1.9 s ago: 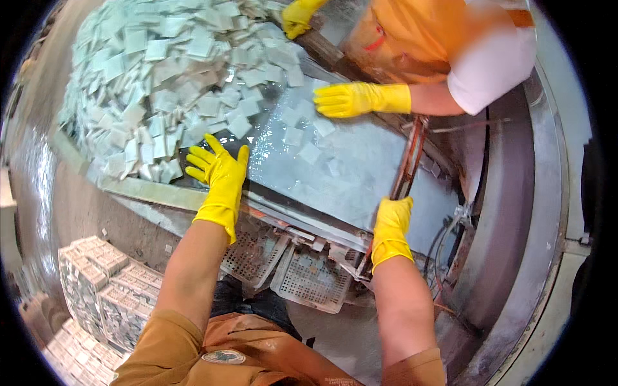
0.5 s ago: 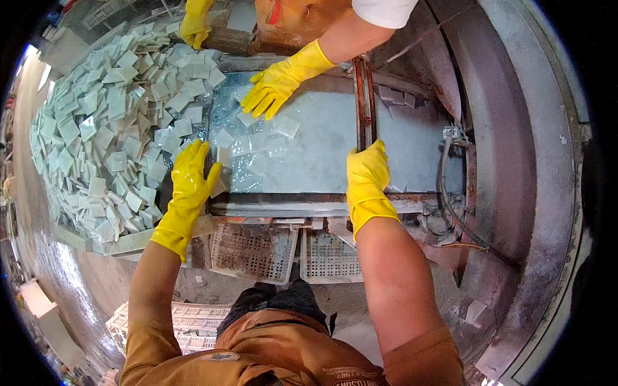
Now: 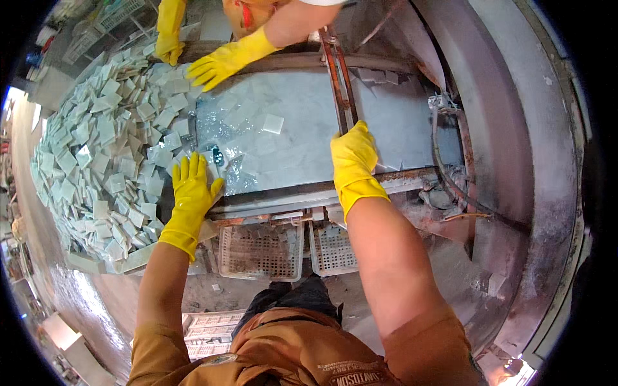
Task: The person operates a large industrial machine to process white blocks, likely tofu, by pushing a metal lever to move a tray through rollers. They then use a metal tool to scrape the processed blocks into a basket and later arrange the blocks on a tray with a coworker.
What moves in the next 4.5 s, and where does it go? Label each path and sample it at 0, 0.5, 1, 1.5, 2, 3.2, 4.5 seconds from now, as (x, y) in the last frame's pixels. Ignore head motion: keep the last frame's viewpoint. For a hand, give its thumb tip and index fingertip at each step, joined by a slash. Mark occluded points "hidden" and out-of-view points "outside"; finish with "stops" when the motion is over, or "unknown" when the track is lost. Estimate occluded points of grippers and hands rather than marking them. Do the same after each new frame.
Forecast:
pale square tile: (212, 178) (246, 181) hidden hidden hidden hidden hidden
left hand: (221, 183)/(202, 158) (235, 161)/(209, 144) (254, 176)/(224, 159) (219, 164)/(200, 141) (236, 177)/(212, 162) (254, 170)/(232, 150) (216, 162)/(206, 145)

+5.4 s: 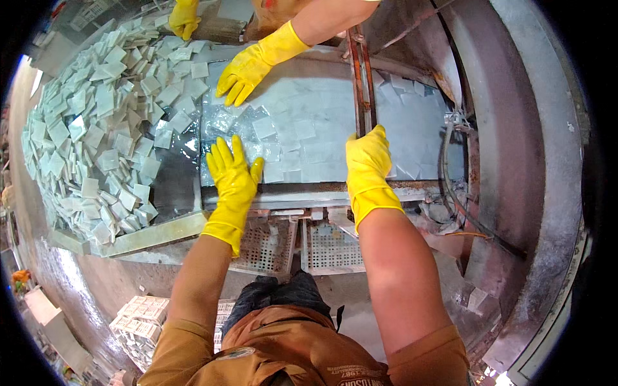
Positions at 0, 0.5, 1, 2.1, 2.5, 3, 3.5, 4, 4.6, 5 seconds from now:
pale square tile: (163, 138) (159, 133) (209, 152) hidden hidden hidden hidden hidden hidden hidden
pale square tile: (181, 122) (177, 119) (196, 118) (210, 122) hidden hidden hidden hidden hidden hidden
left hand: (258, 161)/(233, 137) (190, 127)/(170, 109) (233, 165)/(206, 143) (257, 142)/(234, 115) (235, 136)/(214, 109) (231, 111)/(216, 94) (256, 127)/(243, 104) (234, 123)/(217, 108) (248, 203)/(231, 182) (252, 264)/(234, 246)

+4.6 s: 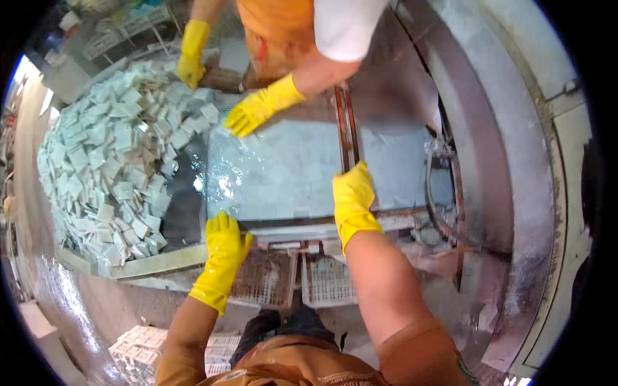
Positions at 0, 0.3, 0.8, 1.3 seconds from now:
left hand: (249, 235)/(234, 216) (252, 289)/(236, 272) (244, 368)/(234, 367) (216, 369)/(209, 369)
right hand: (345, 172)/(358, 169) (355, 165)/(361, 163) (338, 156)/(357, 138) (377, 223)/(366, 232)

